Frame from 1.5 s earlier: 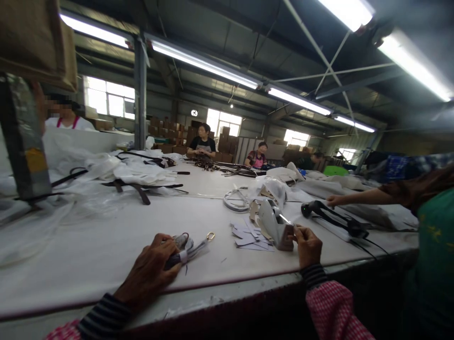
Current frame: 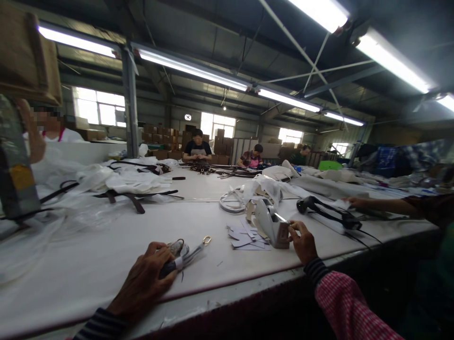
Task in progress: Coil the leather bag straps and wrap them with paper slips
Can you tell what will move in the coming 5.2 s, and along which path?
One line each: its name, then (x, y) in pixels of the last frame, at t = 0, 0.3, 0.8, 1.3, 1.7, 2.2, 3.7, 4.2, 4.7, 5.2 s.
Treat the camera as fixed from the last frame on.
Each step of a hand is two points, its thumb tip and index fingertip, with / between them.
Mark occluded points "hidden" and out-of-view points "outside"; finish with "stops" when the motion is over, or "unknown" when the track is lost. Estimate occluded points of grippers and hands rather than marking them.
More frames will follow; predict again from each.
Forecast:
coiled grey strap with paper slip: (179, 260) (179, 258) (176, 254) (167, 240) (169, 240) stops
left hand: (175, 265)/(174, 265) (173, 267)/(174, 265) (172, 265)/(174, 258) (166, 248)/(166, 248) (168, 248)/(167, 249) (167, 252)/(166, 250) stops
right hand: (288, 229)/(290, 233) (288, 239)/(292, 245) (204, 251)/(208, 262) (172, 240)/(177, 249) (173, 237)/(177, 248) (171, 244)/(178, 254) stops

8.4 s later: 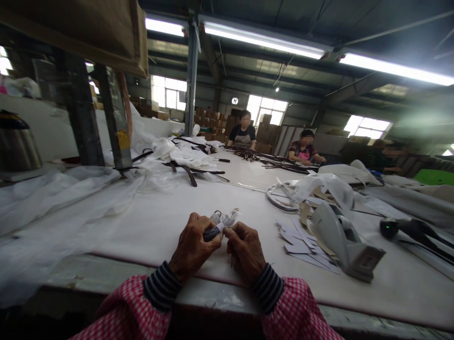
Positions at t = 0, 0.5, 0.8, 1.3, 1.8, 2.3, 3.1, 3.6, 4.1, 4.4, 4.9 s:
right hand: (224, 227)/(230, 240) (226, 223)/(227, 236) (232, 220)/(225, 232) (233, 220)/(225, 232) (227, 228)/(227, 237) (231, 224)/(228, 234) (226, 229)/(228, 239) stops

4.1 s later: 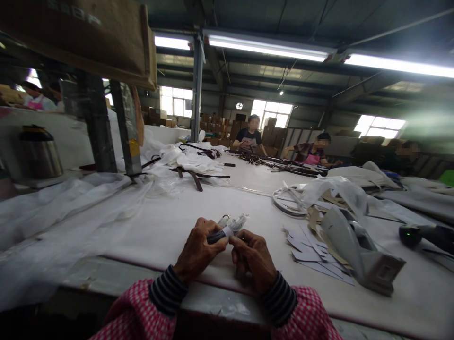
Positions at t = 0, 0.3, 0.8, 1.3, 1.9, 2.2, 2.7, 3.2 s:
right hand: (230, 234)/(234, 246) (230, 234)/(234, 246) (230, 234)/(234, 246) (229, 235)/(234, 246) (231, 234)/(231, 242) (233, 230)/(232, 237) (230, 234)/(232, 242) (229, 239)/(229, 244)

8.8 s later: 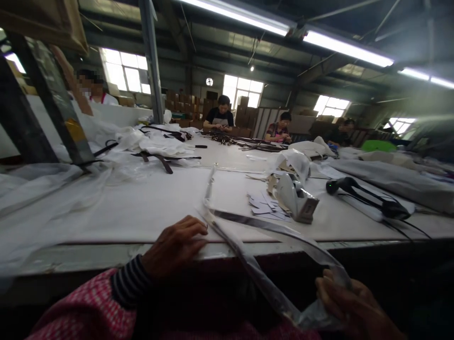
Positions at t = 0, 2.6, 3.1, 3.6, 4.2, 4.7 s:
long grey strap in plastic sleeve: (262, 269) (304, 266) (289, 220) (276, 229) (263, 249) (247, 212)
left hand: (204, 237)/(207, 234) (285, 262)/(271, 266) (286, 227)/(265, 246) (267, 240)/(257, 255) (247, 266)/(241, 293) (262, 185)/(261, 186)
right hand: (327, 282)/(336, 309) (363, 276)/(338, 245) (313, 223)/(305, 226) (309, 211)/(304, 220) (292, 213)/(284, 218) (245, 260)/(227, 288)

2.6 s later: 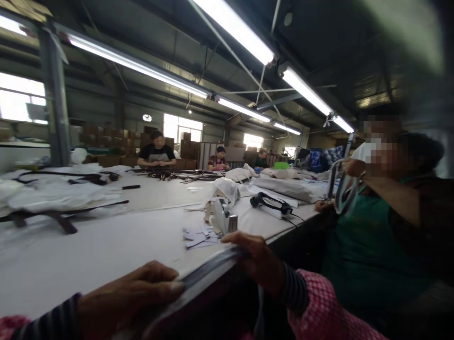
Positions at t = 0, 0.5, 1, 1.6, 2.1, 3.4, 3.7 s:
long grey strap in plastic sleeve: (202, 274) (191, 241) (184, 252) (170, 276) (154, 246) (142, 214) (143, 276)
left hand: (183, 278)/(180, 289) (175, 247)/(163, 270) (169, 265)/(164, 285) (145, 297)/(142, 332) (161, 220)/(167, 220) (134, 185)/(147, 190) (152, 275)/(143, 284)
right hand: (238, 262)/(224, 247) (214, 237)/(210, 241) (210, 229)/(210, 237) (197, 235)/(195, 241) (148, 294)/outside (152, 261)/(140, 280) (178, 278)/(182, 280)

